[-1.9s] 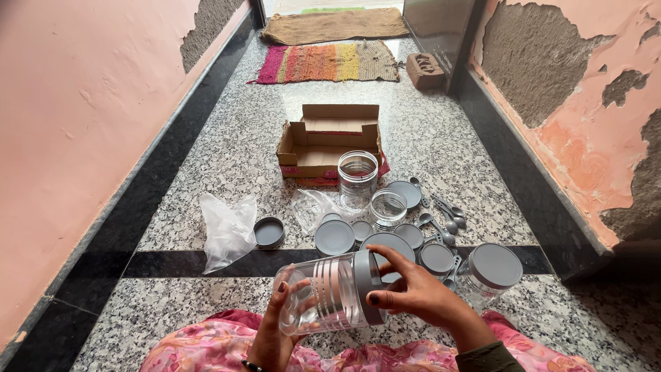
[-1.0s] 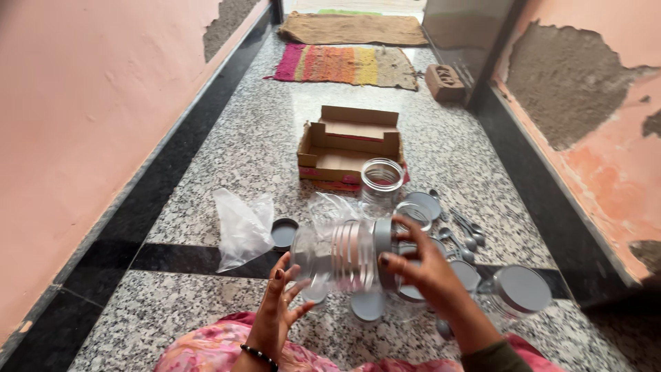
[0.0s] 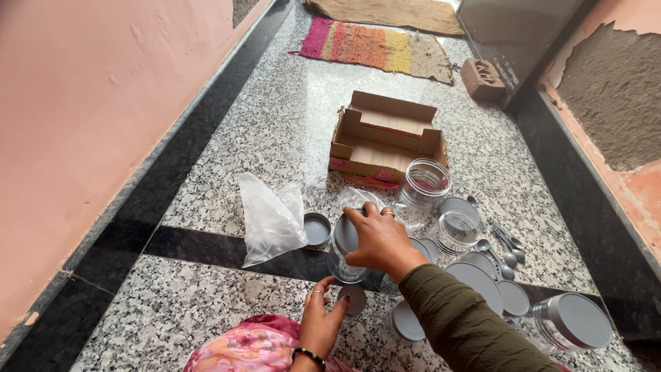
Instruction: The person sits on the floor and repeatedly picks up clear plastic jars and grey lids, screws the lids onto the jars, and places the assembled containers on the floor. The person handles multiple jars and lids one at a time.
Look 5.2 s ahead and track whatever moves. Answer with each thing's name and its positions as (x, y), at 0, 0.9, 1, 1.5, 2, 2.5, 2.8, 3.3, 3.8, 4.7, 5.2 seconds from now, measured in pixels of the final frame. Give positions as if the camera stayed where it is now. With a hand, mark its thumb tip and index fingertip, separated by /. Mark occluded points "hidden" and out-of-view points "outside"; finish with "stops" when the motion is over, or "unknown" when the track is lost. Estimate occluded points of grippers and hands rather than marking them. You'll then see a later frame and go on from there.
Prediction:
large clear jar with grey lid: (350, 246) (364, 239) stops
grey screw lid: (315, 229) (315, 232) (314, 235) (319, 253) (457, 266) (454, 270) (441, 293) (414, 299) (400, 300) (391, 300) (381, 283)
medium clear striped jar: (453, 234) (453, 234) (453, 234) (453, 234) (453, 234) (453, 234) (453, 234) (452, 232) (456, 219) (423, 294) (421, 302)
left hand: (347, 298)/(330, 279) (353, 312)/(345, 294) (351, 311)/(346, 292) (356, 314)/(342, 279) (355, 321)/(337, 279) (399, 319)/(377, 279) (477, 342)/(465, 275) (451, 325)/(421, 269) (438, 322)/(400, 269) (417, 306)/(408, 288) (412, 291)/(392, 267)
right hand: (355, 259)/(348, 207) (300, 269)/(306, 264) (298, 268)/(305, 265) (325, 301)/(329, 281) (478, 299)/(493, 299) (498, 286)/(497, 275) (482, 299)/(476, 284) (487, 247)/(490, 229) (478, 234)/(484, 233) (470, 363)/(481, 281) (484, 358)/(477, 293)

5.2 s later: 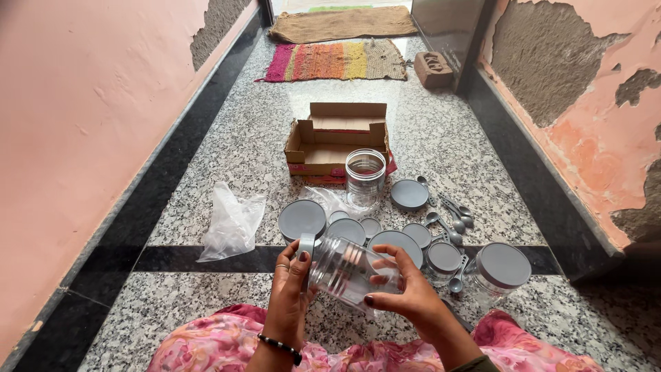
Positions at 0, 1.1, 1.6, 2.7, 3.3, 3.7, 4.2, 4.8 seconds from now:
medium clear striped jar: (353, 274) (346, 277) (341, 270) (341, 275) (342, 273) (335, 271) (343, 277) (341, 276)
left hand: (303, 254)/(301, 242) (300, 253)/(305, 242) (291, 251)/(302, 242) (293, 253)/(302, 244) (291, 252)/(302, 243) (287, 252)/(297, 243) (299, 252)/(304, 239) (294, 255)/(299, 242)
right hand: (368, 300)/(376, 251) (378, 274)/(375, 252) (365, 303)/(373, 241) (373, 276)/(374, 264) (362, 286)/(374, 247) (359, 294)/(372, 237) (379, 264)/(367, 258) (371, 271)/(368, 252)

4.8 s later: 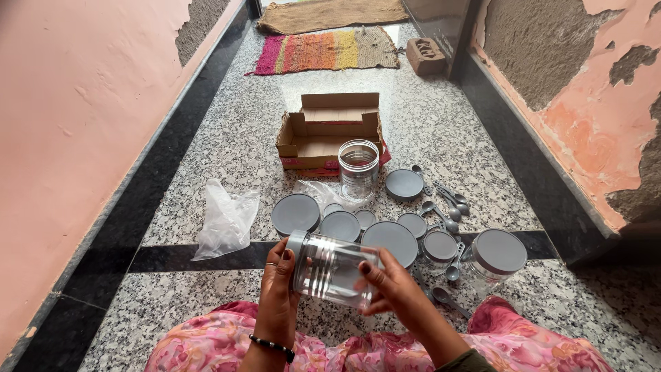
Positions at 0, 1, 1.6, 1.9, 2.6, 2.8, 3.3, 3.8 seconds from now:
grey screw lid: (295, 259) (285, 259) (288, 260) (289, 262) (295, 260) (298, 259) (302, 251) (346, 232)
medium clear striped jar: (337, 271) (327, 265) (329, 267) (330, 268) (336, 270) (338, 272) (340, 275) (366, 270)
left hand: (285, 252)/(291, 239) (274, 249)/(287, 241) (277, 250)/(289, 242) (278, 252)/(291, 241) (284, 252)/(293, 240) (289, 250)/(295, 238) (293, 251)/(298, 228) (343, 259)/(320, 217)
right hand: (363, 265)/(361, 246) (359, 294)/(365, 233) (356, 285)/(365, 237) (355, 292)/(364, 234) (358, 274)/(366, 243) (366, 265)/(364, 254) (378, 261)/(358, 267) (363, 292)/(375, 238)

